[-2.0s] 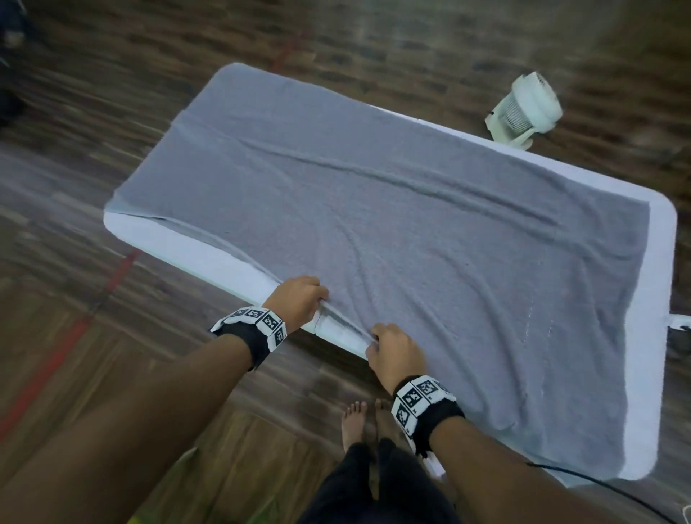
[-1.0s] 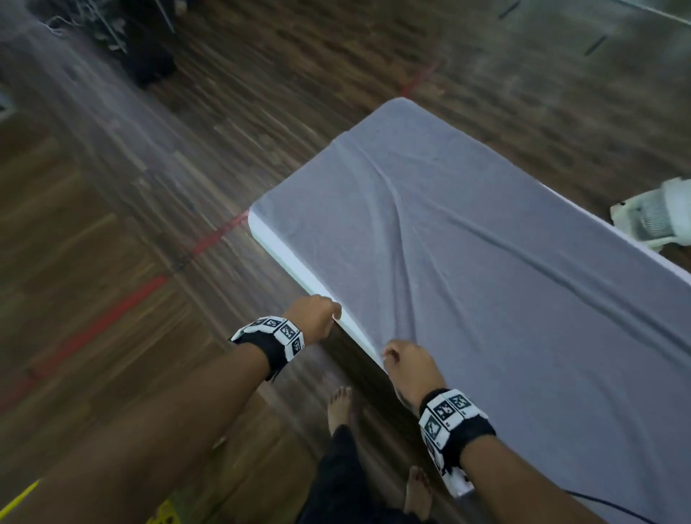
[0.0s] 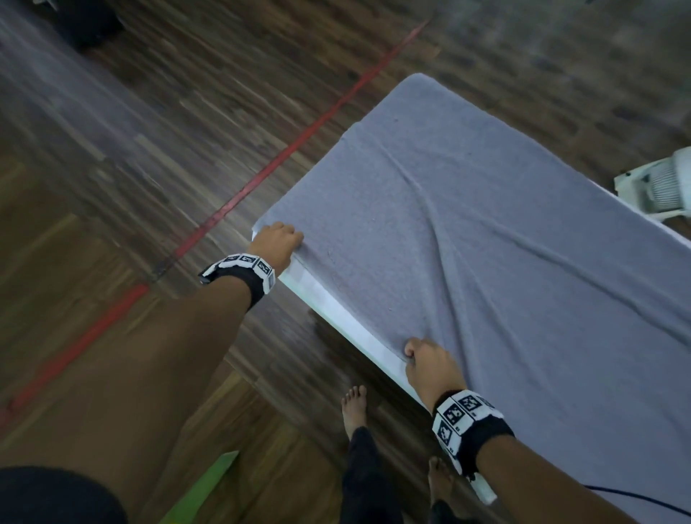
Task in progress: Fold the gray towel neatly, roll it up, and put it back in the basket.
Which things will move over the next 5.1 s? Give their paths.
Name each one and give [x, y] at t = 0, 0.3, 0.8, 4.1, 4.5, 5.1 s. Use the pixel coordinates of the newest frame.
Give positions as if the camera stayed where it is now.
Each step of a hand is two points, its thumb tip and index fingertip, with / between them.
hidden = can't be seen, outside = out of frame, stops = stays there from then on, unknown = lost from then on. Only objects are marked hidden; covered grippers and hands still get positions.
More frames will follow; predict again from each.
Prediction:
gray towel: [534, 313] [543, 327] [540, 346] hidden hidden hidden
left hand: [278, 249]/[293, 244] [233, 269]/[254, 264] [205, 297]/[226, 291] unknown
right hand: [413, 355]/[405, 354] [384, 380]/[382, 373] [365, 401]/[358, 396] unknown

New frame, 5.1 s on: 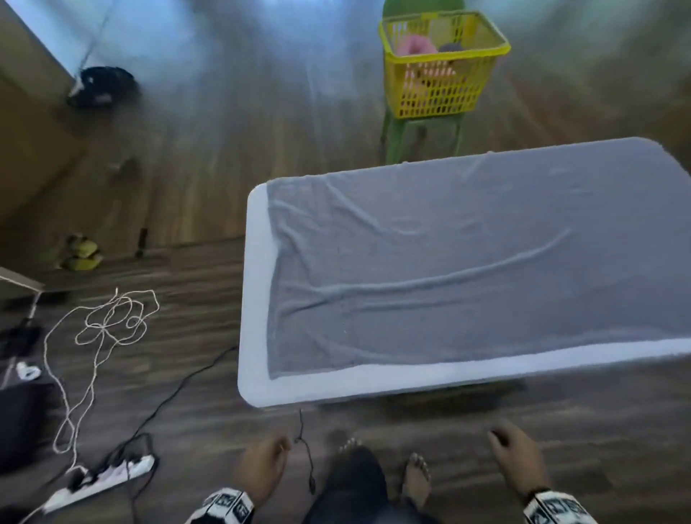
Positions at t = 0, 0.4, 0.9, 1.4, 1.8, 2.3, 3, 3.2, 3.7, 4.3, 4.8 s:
gray towel: [486, 259] [476, 253] [470, 253] [481, 252] [498, 258] [493, 272] [490, 277] [490, 277] [556, 260] [585, 252] [575, 263]

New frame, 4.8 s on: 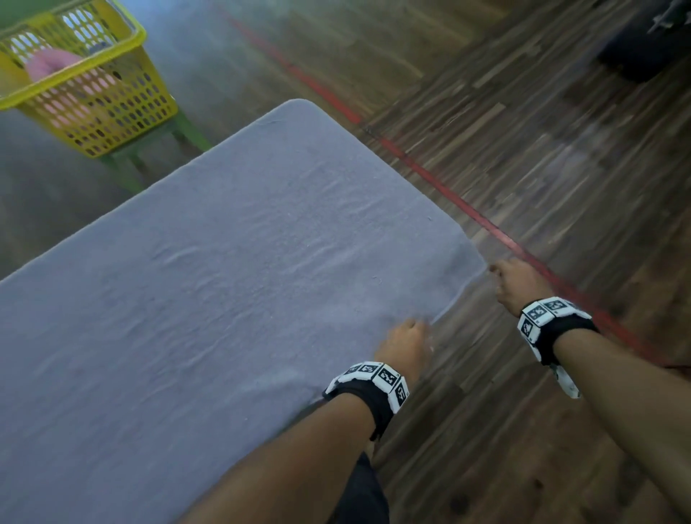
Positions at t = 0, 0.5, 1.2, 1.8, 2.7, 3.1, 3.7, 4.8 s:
gray towel: [189, 340] hidden hidden hidden hidden hidden hidden outside

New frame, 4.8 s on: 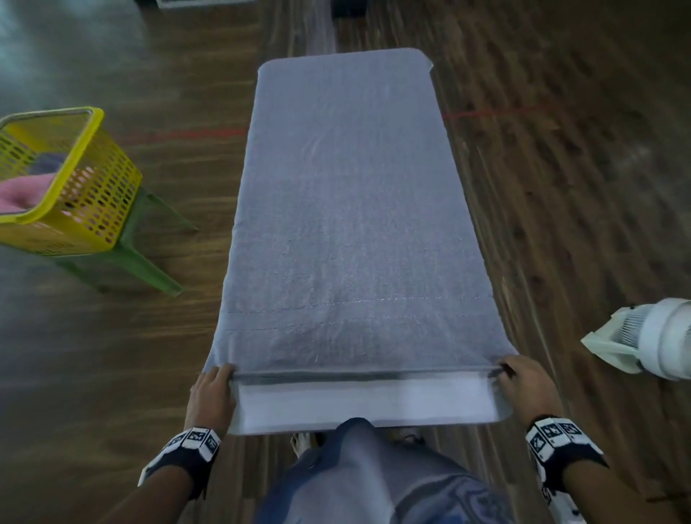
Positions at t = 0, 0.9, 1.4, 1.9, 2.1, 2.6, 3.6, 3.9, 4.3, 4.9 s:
gray towel: [351, 205] [353, 227] [343, 200] [346, 187] [342, 184] [336, 181] [338, 192] [348, 184] [368, 189] [339, 249]
left hand: [223, 398]/[234, 377] [229, 412]/[231, 399] [241, 424]/[244, 408] [230, 392]/[233, 392] [228, 382]/[223, 371] [236, 393]/[239, 388] [241, 381]/[243, 386] [239, 404]/[243, 386] [241, 398]/[247, 384] [235, 419]/[237, 414]
right hand: [506, 382]/[498, 370] [510, 398]/[508, 388] [504, 412]/[497, 396] [508, 386]/[501, 384] [502, 381]/[499, 380] [498, 384]/[491, 379] [492, 374]/[488, 380] [489, 394]/[486, 382] [488, 376]/[483, 369] [501, 413]/[494, 400]

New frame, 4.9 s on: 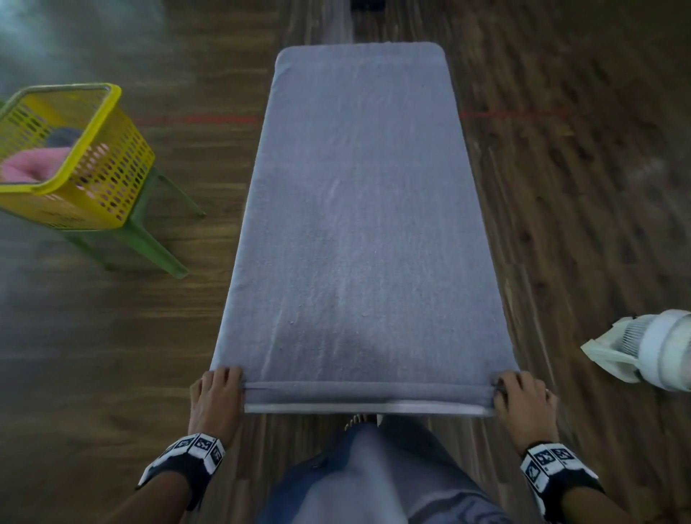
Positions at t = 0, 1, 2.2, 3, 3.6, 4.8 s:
gray towel: [365, 216] [365, 204] stops
left hand: [238, 395]/[241, 390] [251, 380]/[258, 366] [252, 377]/[256, 366] [250, 359]/[260, 335] [258, 358]/[262, 331] [269, 322]/[273, 315]
right hand: [500, 406]/[494, 393] [485, 393]/[476, 368] [482, 377]/[478, 368] [486, 355]/[484, 337] [470, 360]/[473, 340] [470, 326]/[467, 319]

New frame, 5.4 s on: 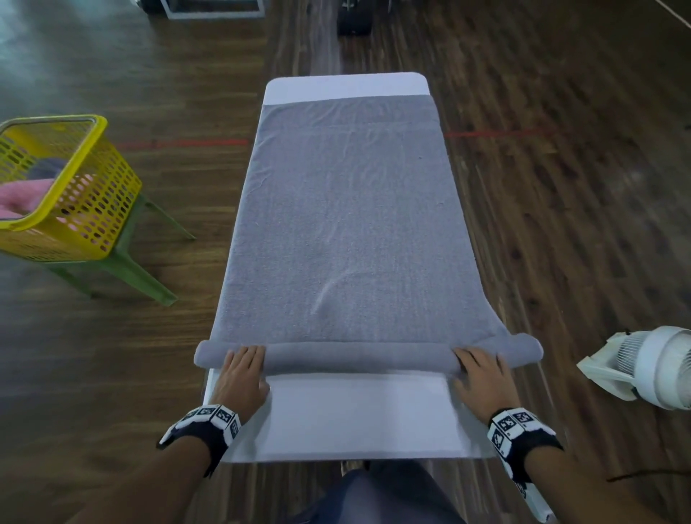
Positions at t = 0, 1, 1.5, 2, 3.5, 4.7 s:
gray towel: [354, 238] [355, 259] [356, 265] [355, 267] [361, 275] [360, 304]
left hand: [259, 388]/[260, 359] [263, 393]/[262, 381] [261, 379]/[260, 374] [264, 365]/[263, 362] [280, 365]/[272, 337] [252, 367]/[255, 348]
right hand: [456, 377]/[455, 357] [463, 387]/[457, 369] [459, 379]/[454, 361] [460, 359]/[455, 344] [458, 359]/[456, 328] [463, 347]/[461, 334]

